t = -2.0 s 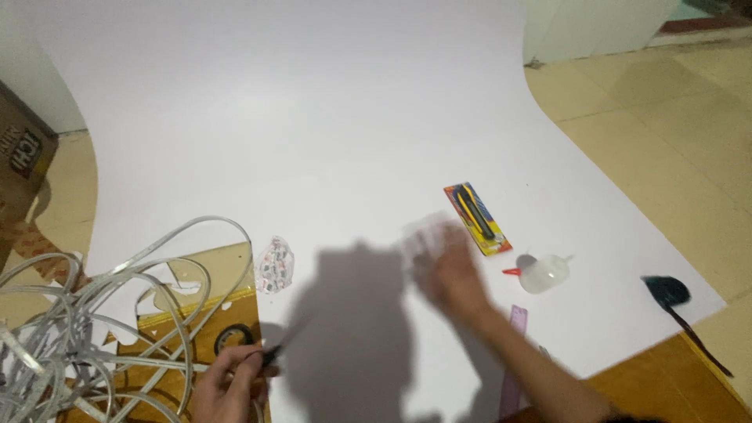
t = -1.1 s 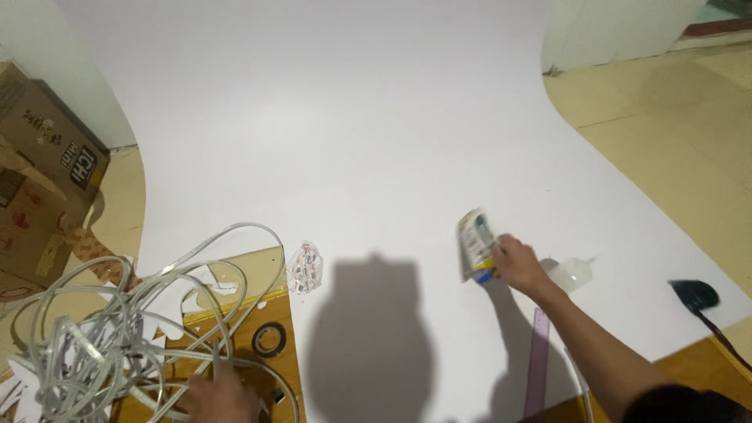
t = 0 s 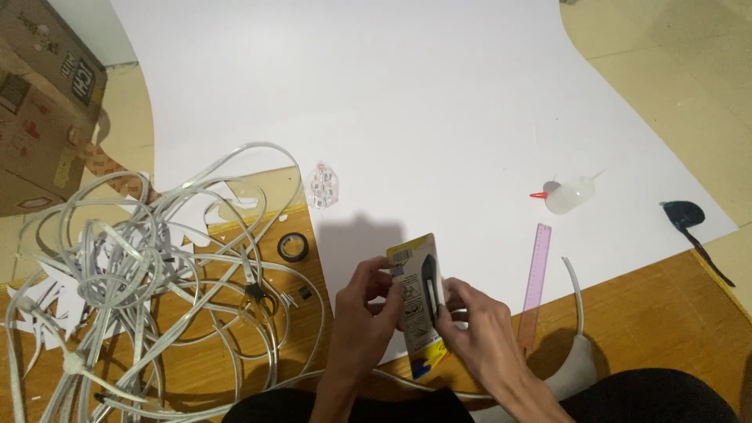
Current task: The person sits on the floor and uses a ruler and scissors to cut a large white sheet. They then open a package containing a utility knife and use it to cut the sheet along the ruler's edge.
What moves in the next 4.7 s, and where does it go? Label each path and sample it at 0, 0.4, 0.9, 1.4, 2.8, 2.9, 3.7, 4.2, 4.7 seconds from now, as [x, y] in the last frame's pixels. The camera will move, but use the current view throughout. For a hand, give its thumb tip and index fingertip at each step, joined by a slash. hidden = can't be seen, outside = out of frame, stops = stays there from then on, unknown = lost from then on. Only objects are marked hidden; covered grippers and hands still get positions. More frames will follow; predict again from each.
printed cardboard package backing: [419, 303] [432, 308] [445, 301] [446, 306] [427, 318] [427, 320] [426, 340] [418, 341] [413, 343]
left hand: [402, 291]/[396, 263] [416, 298]/[412, 267] [422, 303]/[421, 273] [425, 306]/[422, 276] [412, 305]/[411, 288] [413, 306]/[411, 290] [419, 322]/[405, 327] [416, 314]/[407, 320] [415, 312]/[405, 317]
right hand: [446, 316]/[435, 289] [460, 301]/[466, 273] [477, 286]/[484, 265] [479, 290]/[483, 271] [456, 300]/[457, 272] [455, 298]/[455, 274] [462, 327]/[458, 328] [453, 317]/[447, 312] [438, 306]/[430, 296]

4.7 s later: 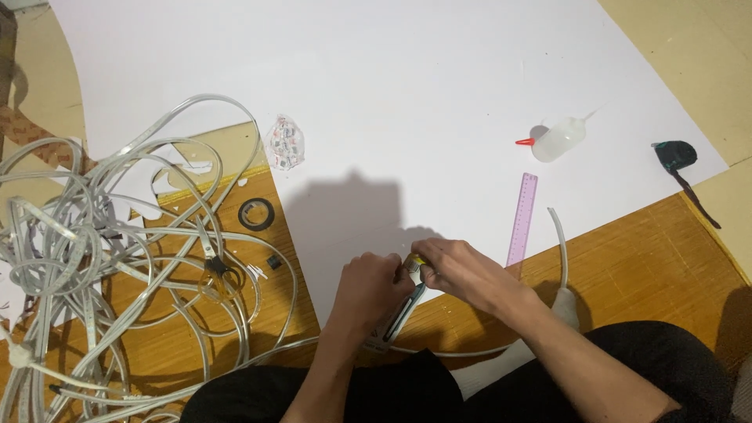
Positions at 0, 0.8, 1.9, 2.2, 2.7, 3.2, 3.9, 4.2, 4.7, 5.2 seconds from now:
printed cardboard package backing: [401, 308] [415, 307] [401, 303] [399, 302] [401, 289] [407, 288] [405, 310] [405, 313] [409, 312] [392, 309]
left hand: [402, 276]/[392, 281] [411, 270]/[416, 276] [407, 263]/[411, 276] [402, 259]/[408, 273] [397, 255]/[403, 264] [403, 256]/[399, 257] [405, 264]/[406, 274] [400, 268]/[401, 281] [414, 273]/[418, 259] [376, 261]/[383, 265]
right hand: [426, 269]/[418, 259] [437, 266]/[425, 263] [438, 272]/[423, 258] [438, 264]/[424, 252] [430, 261]/[422, 258] [424, 267]/[423, 272] [430, 270]/[430, 282] [427, 272]/[428, 283] [434, 271]/[430, 277] [403, 278]/[404, 276]

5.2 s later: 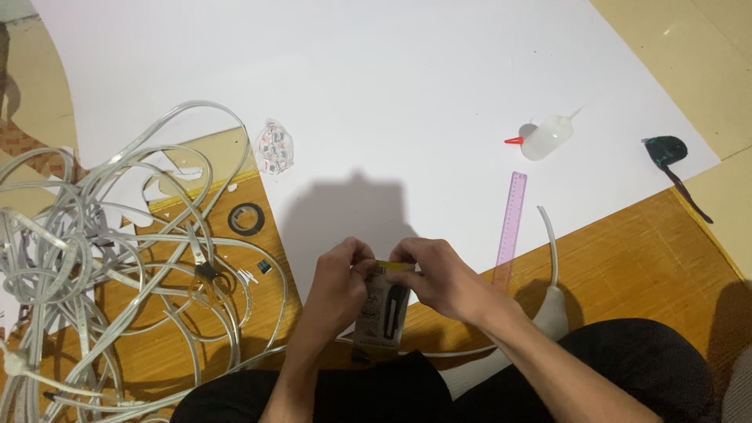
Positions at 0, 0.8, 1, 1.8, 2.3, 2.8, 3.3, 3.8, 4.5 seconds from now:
printed cardboard package backing: [383, 309] [392, 270] [398, 290] [399, 300] [402, 299] [400, 299] [386, 290] [367, 278] [348, 268]
left hand: [366, 261]/[373, 265] [333, 233]/[340, 240] [351, 246]/[347, 251] [341, 247]/[344, 260] [343, 260]/[344, 257] [343, 254]/[344, 266] [329, 248]/[338, 258] [302, 237]/[312, 250] [278, 233]/[291, 242]
right hand: [393, 277]/[394, 276] [365, 311]/[366, 243] [371, 304]/[373, 274] [360, 313]/[363, 285] [376, 298]/[367, 273] [358, 308]/[364, 283] [372, 274]/[371, 261] [385, 248]/[381, 278] [385, 243]/[380, 258]

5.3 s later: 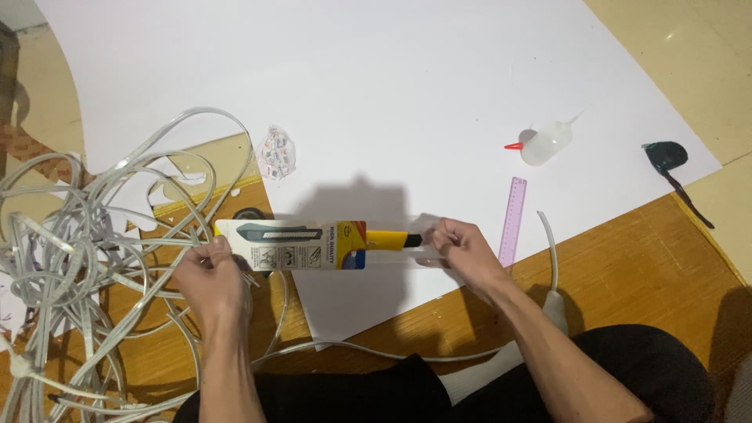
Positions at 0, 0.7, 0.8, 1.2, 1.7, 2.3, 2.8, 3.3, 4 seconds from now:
yellow and black utility knife: [378, 240] [396, 228] [395, 232] [395, 230] [391, 230] [391, 239] [395, 241] [390, 243] [152, 241]
printed cardboard package backing: [291, 246] [135, 255] [136, 255] [170, 243] stops
clear plastic blister shell: [394, 253] [410, 232] [409, 237] [403, 240] [397, 228] [402, 238] [412, 236] [413, 227] [251, 240]
left hand: [209, 240]/[220, 251] [59, 293]/[51, 309] [76, 301]/[65, 314] [177, 263]/[158, 250] [367, 241]/[360, 219] [383, 250]/[388, 231] [386, 255]/[390, 235] [383, 254]/[385, 238] [137, 231]/[130, 238]
right hand: [432, 234]/[429, 249] [460, 238]/[462, 236] [460, 241]/[462, 238] [454, 238]/[464, 243] [446, 210]/[449, 233] [440, 224]/[447, 238] [445, 246]/[446, 238] [438, 243]/[437, 234] [316, 228]/[316, 221]

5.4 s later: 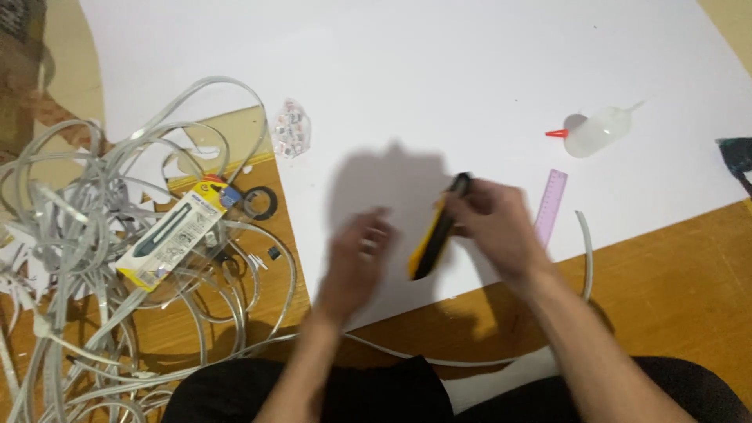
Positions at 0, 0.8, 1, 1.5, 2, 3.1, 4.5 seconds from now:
yellow and black utility knife: [439, 227] [417, 243] [415, 243] [412, 233] [411, 232] [272, 214] [289, 245]
pink plastic ruler: [545, 223] [545, 223] [545, 223] [545, 223] [545, 223] [543, 248] [391, 241]
left hand: [390, 238]/[381, 213] [372, 235]/[372, 215] [417, 274]/[420, 235] [410, 258]/[414, 278] [404, 248]/[408, 275] [281, 212]/[285, 218] [310, 259]/[303, 257]
right hand: [436, 198]/[440, 201] [416, 210]/[419, 201] [416, 214]/[419, 208] [411, 225]/[411, 224] [403, 226]/[411, 231] [511, 264]/[538, 222] [394, 293]/[391, 248]

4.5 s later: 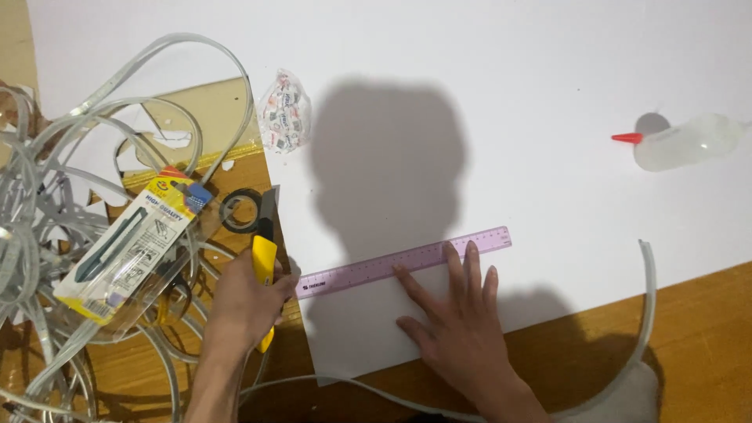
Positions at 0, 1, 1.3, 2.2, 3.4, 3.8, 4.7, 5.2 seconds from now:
yellow and black utility knife: [264, 261] [285, 268] [278, 262] [285, 265] [293, 272] [294, 272] [297, 271] [283, 272]
pink plastic ruler: [403, 262] [401, 267] [404, 282] [410, 283] [411, 277] [412, 275] [419, 275] [431, 275]
left hand: [295, 282]/[285, 276] [305, 303]/[288, 285] [310, 300]/[284, 285] [306, 306]/[291, 286] [310, 314]/[300, 298] [313, 314]/[302, 298] [314, 316]/[302, 298] [306, 311]/[291, 302]
right hand: [402, 320]/[401, 267] [406, 301]/[440, 246] [402, 281]/[484, 257] [397, 283]/[483, 256] [407, 288]/[486, 255] [406, 286]/[483, 256] [407, 283]/[487, 252] [401, 283]/[492, 248]

